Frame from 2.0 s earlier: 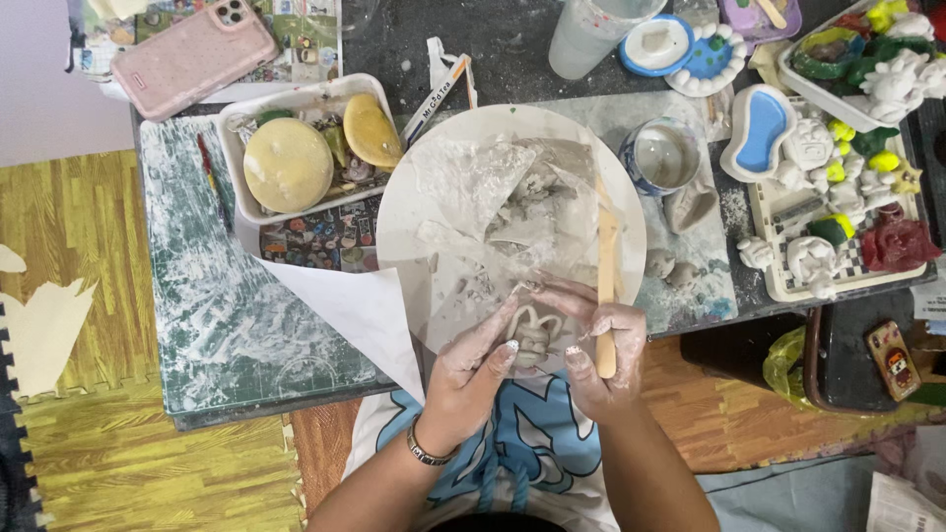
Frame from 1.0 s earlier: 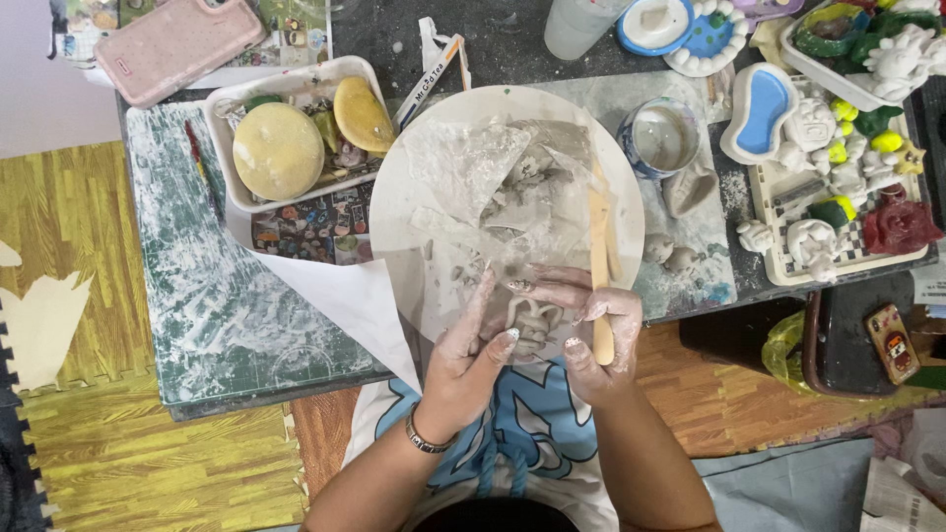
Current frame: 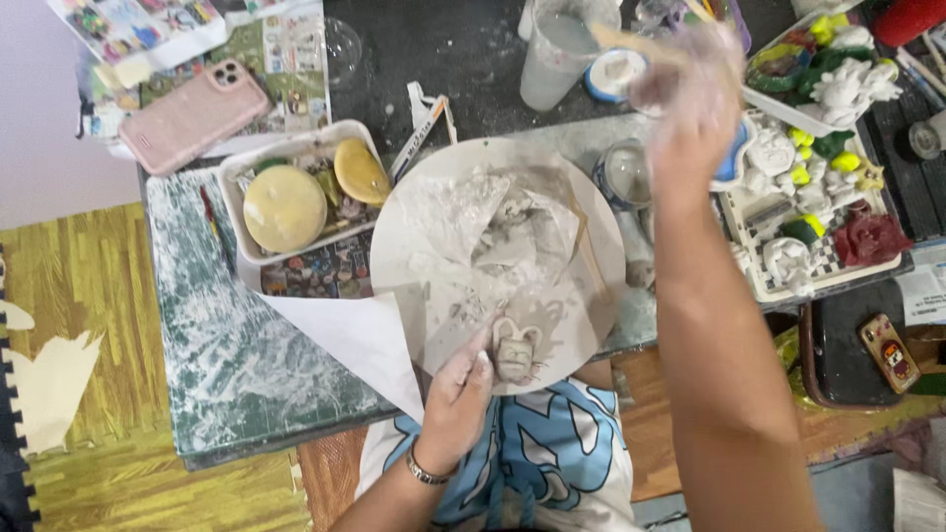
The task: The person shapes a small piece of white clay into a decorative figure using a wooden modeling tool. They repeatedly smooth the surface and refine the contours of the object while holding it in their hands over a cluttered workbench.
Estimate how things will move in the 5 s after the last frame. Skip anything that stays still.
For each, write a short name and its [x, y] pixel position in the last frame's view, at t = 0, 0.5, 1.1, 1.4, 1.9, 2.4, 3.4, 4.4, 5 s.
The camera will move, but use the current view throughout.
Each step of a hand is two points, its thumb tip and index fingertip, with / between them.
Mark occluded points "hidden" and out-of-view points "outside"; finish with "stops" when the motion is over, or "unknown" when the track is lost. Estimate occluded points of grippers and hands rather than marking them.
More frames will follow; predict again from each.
small clay figure with looped ears: [513, 353] [518, 339] [516, 354] [512, 367] [535, 405] [539, 402] [550, 408] [545, 403] [526, 395]
wooden modeling tool: [650, 49] [634, 69] [645, 341] [634, 388] [637, 392] [674, 345] [619, 349] [599, 338] [618, 358]
left hand: [488, 359]/[492, 317] [513, 366]/[511, 318] [489, 357]/[514, 329] [478, 373]/[511, 337] [495, 402]/[537, 363] [496, 403]/[545, 372] [516, 406]/[554, 390] [508, 404]/[543, 364] [488, 410]/[527, 362]
right hand: [696, 67]/[679, 38] [696, 87]/[663, 85] [721, 358]/[676, 359] [715, 386]/[669, 401] [711, 374]/[670, 397] [732, 399]/[690, 405] [588, 418]/[616, 375] [574, 427]/[593, 352] [592, 419]/[603, 383]

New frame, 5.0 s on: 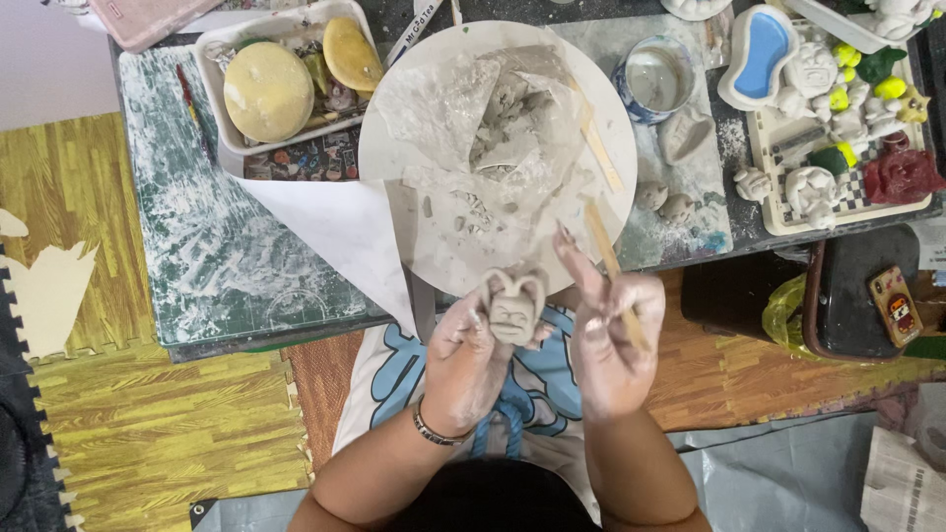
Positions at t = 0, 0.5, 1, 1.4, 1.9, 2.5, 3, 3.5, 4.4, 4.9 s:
small clay figure with looped ears: [513, 310] [517, 308] [513, 309] [506, 307] [509, 304] [503, 301] [510, 305] [506, 305] [498, 263] [489, 261]
wooden modeling tool: [616, 278] [603, 310] [607, 319] [611, 321] [616, 311] [610, 303] [602, 314] [600, 312] outside [696, 63]
left hand: [472, 324]/[518, 281] [487, 328]/[516, 287] [485, 328]/[512, 280] [467, 314]/[508, 268] [470, 302]/[509, 270] [468, 296]/[501, 263] [477, 322]/[512, 294] [477, 321]/[502, 287] [462, 262]/[489, 231] [458, 259]/[487, 235]
right hand: [581, 339]/[597, 305] [528, 336]/[577, 330] [525, 336]/[575, 332] [539, 366]/[566, 351] [589, 364]/[588, 341] [571, 366]/[588, 338] [523, 329]/[574, 330] [530, 344]/[577, 332] outside [745, 93]/[734, 75]

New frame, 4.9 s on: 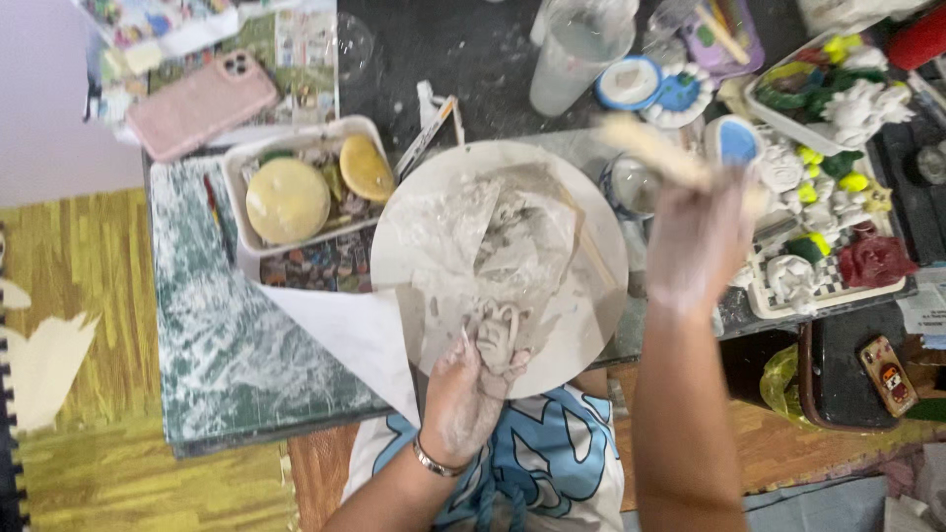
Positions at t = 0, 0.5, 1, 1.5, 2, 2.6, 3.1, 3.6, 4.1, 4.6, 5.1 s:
small clay figure with looped ears: [495, 338] [493, 343] [494, 344] [495, 344] [498, 344] [526, 358] [526, 359] [526, 381] stops
wooden modeling tool: [680, 163] [586, 345] [588, 345] [590, 343] [607, 332] [596, 313] [605, 320] [595, 361] [602, 365] [604, 363] [596, 358]
left hand: [466, 338]/[493, 312] [462, 346]/[493, 311] [463, 348]/[495, 305] [466, 351]/[495, 309] [465, 351]/[503, 313] [498, 356]/[531, 336] [495, 367]/[530, 339] [503, 403]/[520, 352] [520, 405]/[531, 364] [517, 404]/[522, 361] [512, 407]/[522, 362]
right hand: [726, 191]/[715, 174] [643, 344]/[619, 349] [646, 348]/[622, 351] [652, 348]/[625, 349] [670, 354]/[639, 362] [546, 374]/[588, 342] [543, 375]/[592, 345] [569, 406]/[590, 379] [563, 382]/[594, 383] [560, 375]/[596, 375] [557, 378]/[592, 373]

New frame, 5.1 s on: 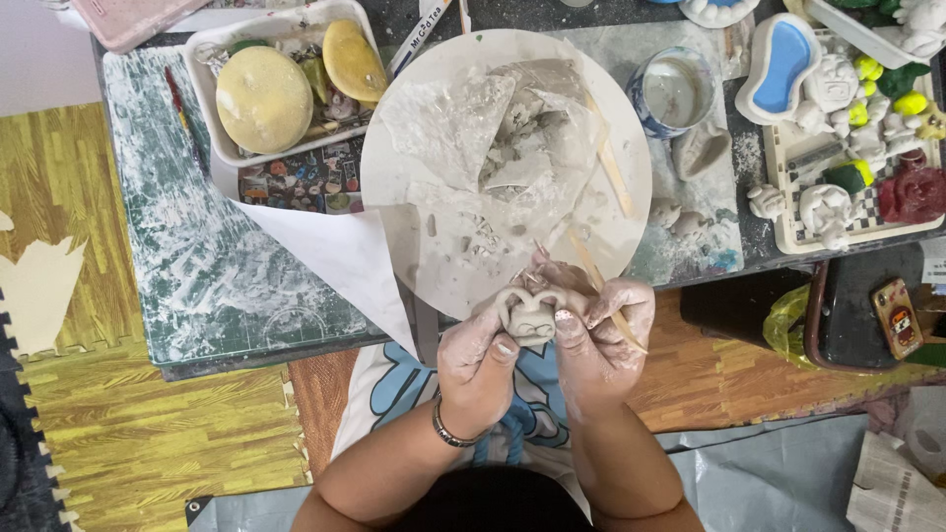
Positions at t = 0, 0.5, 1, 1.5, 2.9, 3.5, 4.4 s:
small clay figure with looped ears: [531, 318] [522, 302] [502, 286] [484, 265] [492, 271] [487, 276] [480, 280]
wooden modeling tool: [606, 291] [642, 253] outside [608, 259] [598, 280] [606, 275] [576, 282]
left hand: [510, 341]/[523, 294] [489, 322]/[519, 274] [470, 300]/[492, 257] [457, 279]/[481, 241] [466, 285]/[484, 246] [456, 288]/[482, 252] [449, 289]/[478, 255]
right hand: [561, 311]/[600, 308] [664, 276]/[639, 286] outside [677, 269]/[650, 273] [662, 288]/[635, 287] [668, 279]/[641, 286] [634, 281]/[614, 284]

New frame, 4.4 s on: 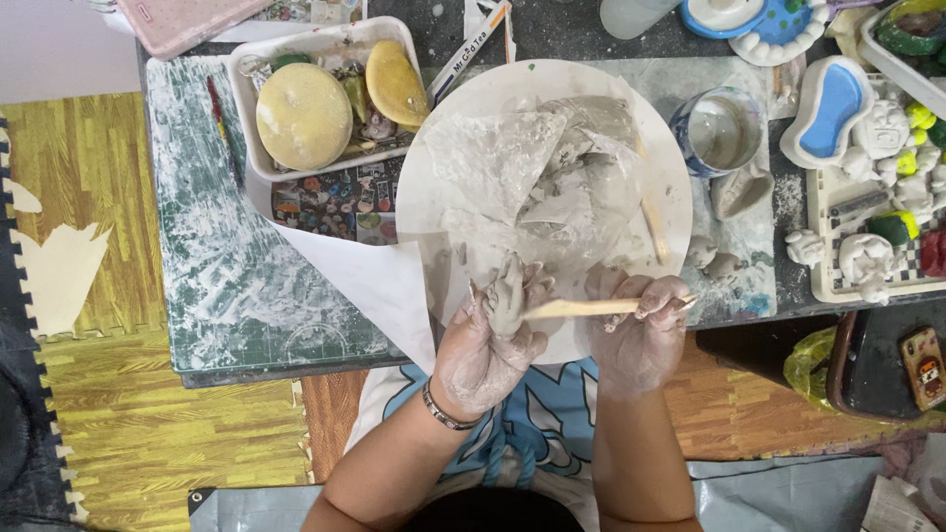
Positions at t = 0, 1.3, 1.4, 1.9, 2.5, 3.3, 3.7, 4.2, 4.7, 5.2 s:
small clay figure with looped ears: [506, 297] [523, 298] [524, 298] [526, 294] [523, 294] [496, 285] [476, 289] [485, 279] [487, 285] [495, 287]
wooden modeling tool: [606, 307] [616, 334] [617, 336] [626, 335] [625, 323] [773, 233] outside [697, 172] [590, 295] [611, 286]
left hand: [474, 305]/[505, 271] [498, 313]/[507, 270] [499, 310]/[511, 270] [494, 308]/[518, 270] [495, 307]/[513, 261] [465, 299]/[489, 271] [450, 281]/[489, 252] [466, 275]/[498, 248] [465, 278]/[500, 251] [460, 295]/[495, 269]
right hand: [667, 313]/[646, 314] [523, 320]/[557, 333] [523, 321]/[553, 321] [534, 325]/[584, 340] [538, 366]/[576, 351] [758, 321]/[737, 279] outside [775, 172]/[748, 159] [647, 305]/[632, 300] [673, 302]/[642, 302]

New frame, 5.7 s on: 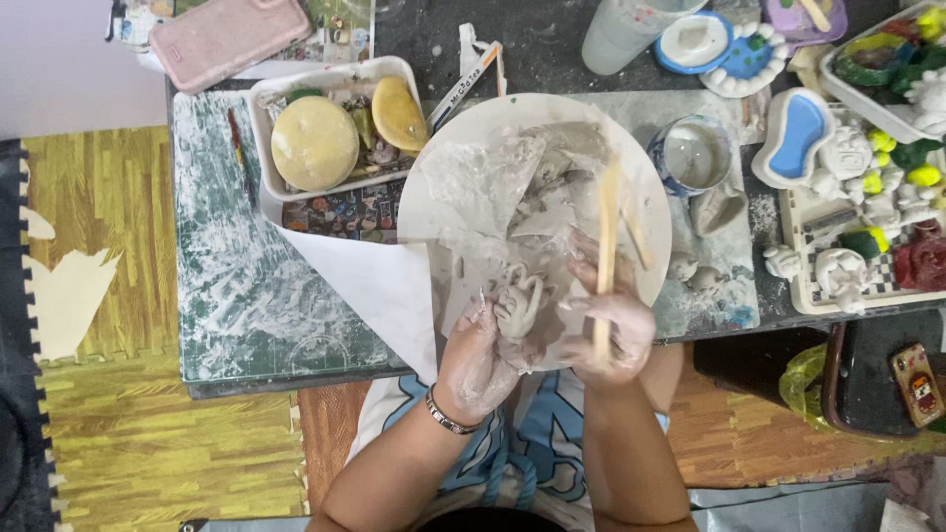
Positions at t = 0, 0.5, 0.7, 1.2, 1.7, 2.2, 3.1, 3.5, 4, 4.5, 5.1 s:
small clay figure with looped ears: [516, 304] [529, 314] [536, 314] [543, 309] [574, 311] [561, 318] [557, 324] stops
wooden modeling tool: [606, 263] [591, 269] [615, 270] [603, 314] [628, 310] [617, 312] stops
left hand: [482, 307]/[518, 277] [494, 310]/[531, 285] [501, 312]/[532, 288] [522, 326]/[540, 291] [520, 344]/[550, 301] [521, 309]/[525, 277] [518, 315]/[530, 288] [521, 316]/[533, 296] [509, 309]/[499, 261] [517, 314]/[509, 269] [519, 314]/[526, 293]
right hand: [565, 352]/[595, 306] [549, 312]/[585, 288] [593, 316]/[614, 297] [548, 350]/[592, 330] [552, 342]/[617, 316] [548, 350]/[609, 327] [543, 355]/[596, 334] stops

